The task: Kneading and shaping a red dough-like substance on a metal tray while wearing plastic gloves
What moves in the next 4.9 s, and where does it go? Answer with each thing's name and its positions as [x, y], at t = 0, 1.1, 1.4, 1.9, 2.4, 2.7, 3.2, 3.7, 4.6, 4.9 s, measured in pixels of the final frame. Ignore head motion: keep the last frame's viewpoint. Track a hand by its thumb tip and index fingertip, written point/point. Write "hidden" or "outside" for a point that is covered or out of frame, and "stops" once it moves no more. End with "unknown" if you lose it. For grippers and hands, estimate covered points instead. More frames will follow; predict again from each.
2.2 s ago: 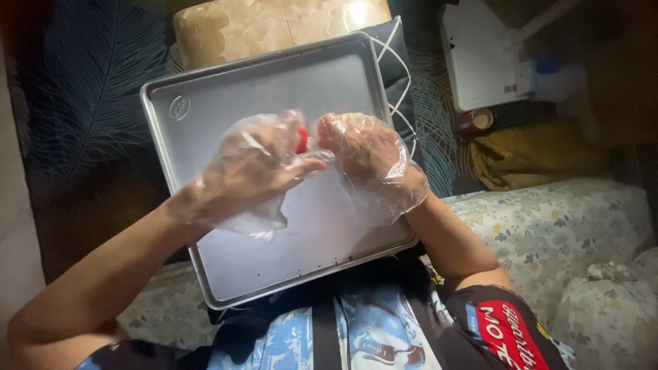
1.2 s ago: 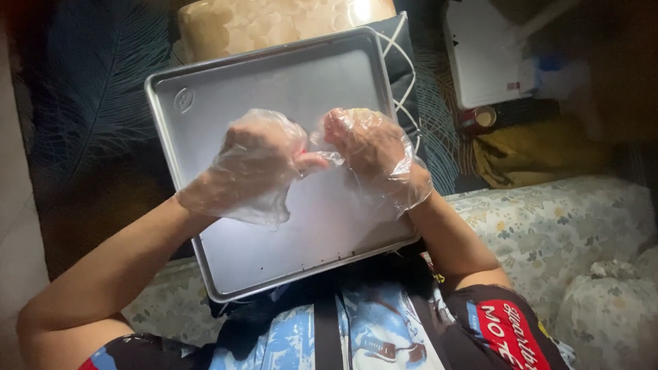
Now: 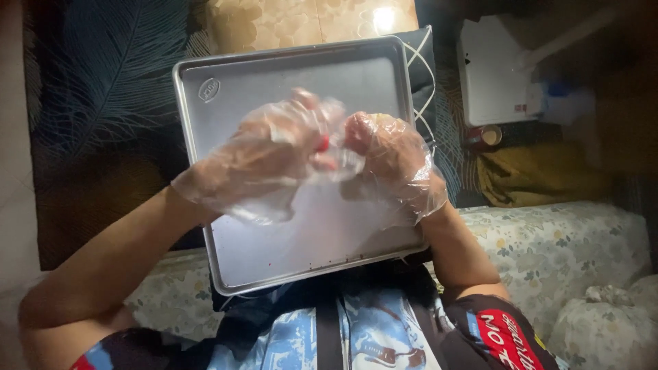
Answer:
red dough lump: [321, 144] [314, 148] [312, 163] [320, 144] [307, 138] [307, 143] [306, 153] hidden hidden hidden
left hand: [314, 177]/[349, 147] [315, 200]/[340, 156] [318, 161]/[313, 152] [310, 156]/[302, 136] [300, 151]/[315, 152] [311, 149]/[321, 150] [319, 172]/[324, 142] [305, 153]/[324, 137] [302, 155]/[317, 148] [323, 142]/[303, 142]
right hand: [355, 147]/[354, 129] [353, 154]/[344, 135] [353, 151]/[350, 124] [358, 144]/[348, 137] [353, 151]/[344, 143] [350, 150]/[346, 143] [350, 151]/[342, 138] [346, 148]/[342, 139] [342, 144]/[343, 142] [344, 146]/[339, 130]

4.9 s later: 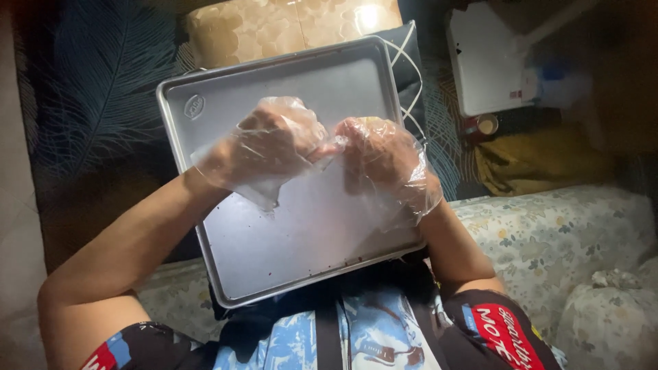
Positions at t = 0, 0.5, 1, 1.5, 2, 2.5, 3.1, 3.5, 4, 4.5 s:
red dough lump: hidden [294, 153] [273, 155] [291, 152] [286, 141] [312, 163] [286, 146] [293, 160] [281, 172] [297, 169]
left hand: [327, 144]/[307, 145] [288, 144]/[291, 136] [233, 115]/[236, 89] [230, 102]/[240, 78] [236, 101]/[242, 80] [247, 103]/[246, 82] [251, 111]/[248, 87] [252, 108]/[245, 84] [259, 111]/[250, 87] [259, 111]/[248, 85]
right hand: [348, 147]/[343, 131] [331, 167]/[319, 126] [267, 166]/[274, 145] [297, 169]/[267, 132] [290, 147]/[285, 131] [323, 202]/[288, 137] [293, 147]/[287, 134] [304, 177]/[276, 137] [279, 168]/[287, 175] [323, 179]/[289, 151]

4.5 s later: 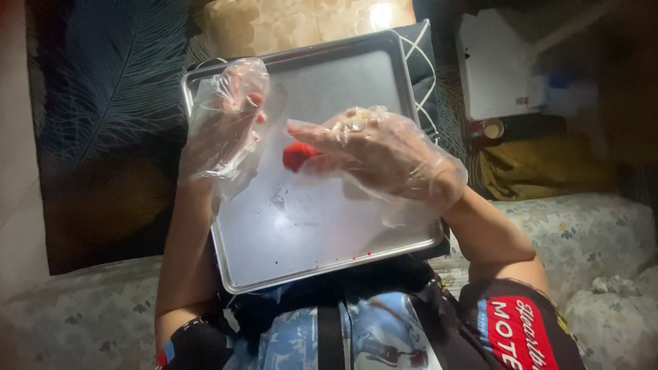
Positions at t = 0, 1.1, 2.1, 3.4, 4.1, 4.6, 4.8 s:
red dough lump: [299, 156] hidden [326, 158] [311, 155] [316, 167] [302, 151] [319, 101]
left hand: [262, 98]/[252, 74] [264, 99]/[253, 76] [261, 104]/[253, 83] [223, 87]/[233, 73] [245, 95]/[238, 68] [268, 104]/[259, 105] [264, 103]/[262, 90]
right hand: [325, 167]/[291, 138] [302, 191]/[276, 154] [331, 187]/[310, 125] [306, 170]/[284, 135] [330, 176]/[296, 137] [313, 156]/[300, 140] [339, 123]/[318, 91]

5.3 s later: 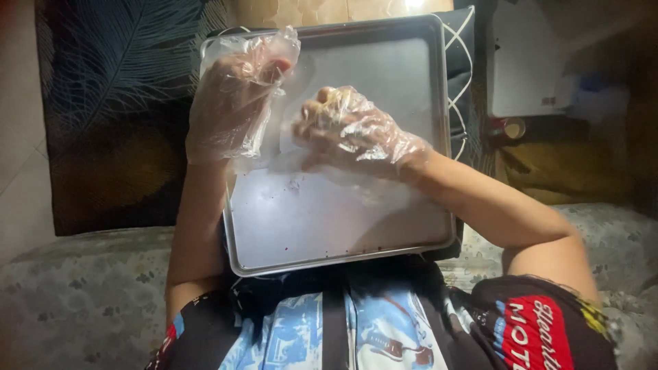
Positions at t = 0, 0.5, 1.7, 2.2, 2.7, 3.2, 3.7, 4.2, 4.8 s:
red dough lump: [343, 108] [344, 134] [342, 161] [339, 151] [335, 97] [331, 105] [327, 114] [309, 153] [327, 115]
left hand: [287, 65]/[256, 96] [271, 80]/[285, 68] [270, 78]/[284, 66] [273, 85]/[286, 68] [269, 84]/[253, 95] [275, 81]/[285, 66] [280, 67]/[259, 98] [279, 78]/[279, 65] [278, 81]/[269, 62]
right hand: [301, 166]/[297, 138] [338, 116]/[319, 97] [362, 149]/[313, 121] [347, 156]/[333, 130] [333, 136]/[318, 90] [334, 136]/[324, 123] [318, 153]/[302, 102] [304, 165]/[305, 141] [324, 162]/[308, 140]

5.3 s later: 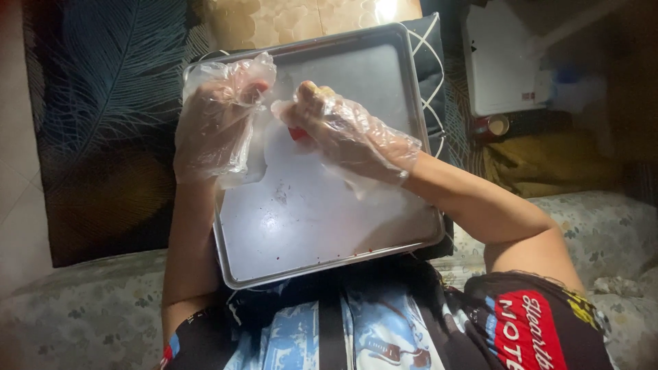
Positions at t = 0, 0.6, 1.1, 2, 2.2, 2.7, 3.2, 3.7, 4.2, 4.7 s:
red dough lump: [298, 133] [310, 137] [309, 143] hidden hidden hidden hidden [322, 108] [327, 120] hidden
left hand: [250, 98]/[260, 83] [259, 93]/[257, 78] [260, 95]/[260, 89] [259, 95]/[250, 104] [260, 94]/[264, 87] [260, 89]/[246, 111] [259, 97]/[254, 80] [329, 150]/[335, 106] [337, 126]/[327, 121] [323, 125]/[334, 97]
right hand: [293, 136]/[288, 121] [308, 166]/[289, 134] [314, 142]/[297, 125] [286, 176]/[295, 171] [281, 174]/[287, 168] [310, 180]/[296, 150] [303, 132]/[282, 99] [369, 91]/[362, 79] [356, 116]/[342, 87] [361, 110]/[341, 84]

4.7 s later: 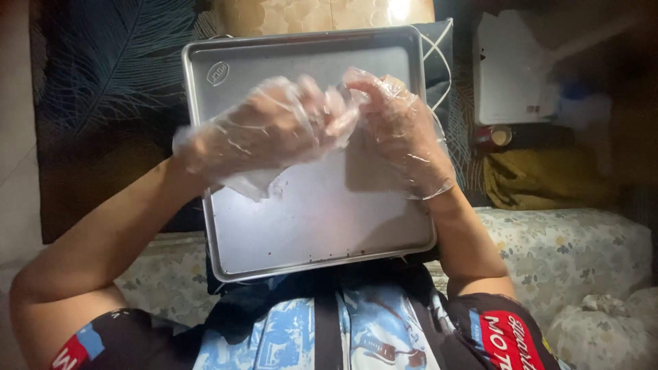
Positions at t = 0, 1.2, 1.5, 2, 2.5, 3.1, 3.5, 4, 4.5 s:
red dough lump: hidden [329, 121] [330, 122] [330, 123] hidden hidden hidden [330, 119] [343, 133]
left hand: [331, 123]/[344, 95] [316, 152]/[340, 145] [352, 141]/[337, 144] [336, 5]/outside [376, 48]/outside [344, 117]/[355, 113] [338, 125]/[326, 126] [316, 144]/[336, 125] [353, 121]/[329, 115]
right hand: [369, 110]/[351, 82] [367, 107]/[355, 84] [358, 125]/[352, 85] [319, 171]/[356, 90] [305, 148]/[288, 140] [359, 172]/[353, 166] [362, 150]/[356, 140] [362, 148]/[359, 146] [368, 154]/[362, 147]

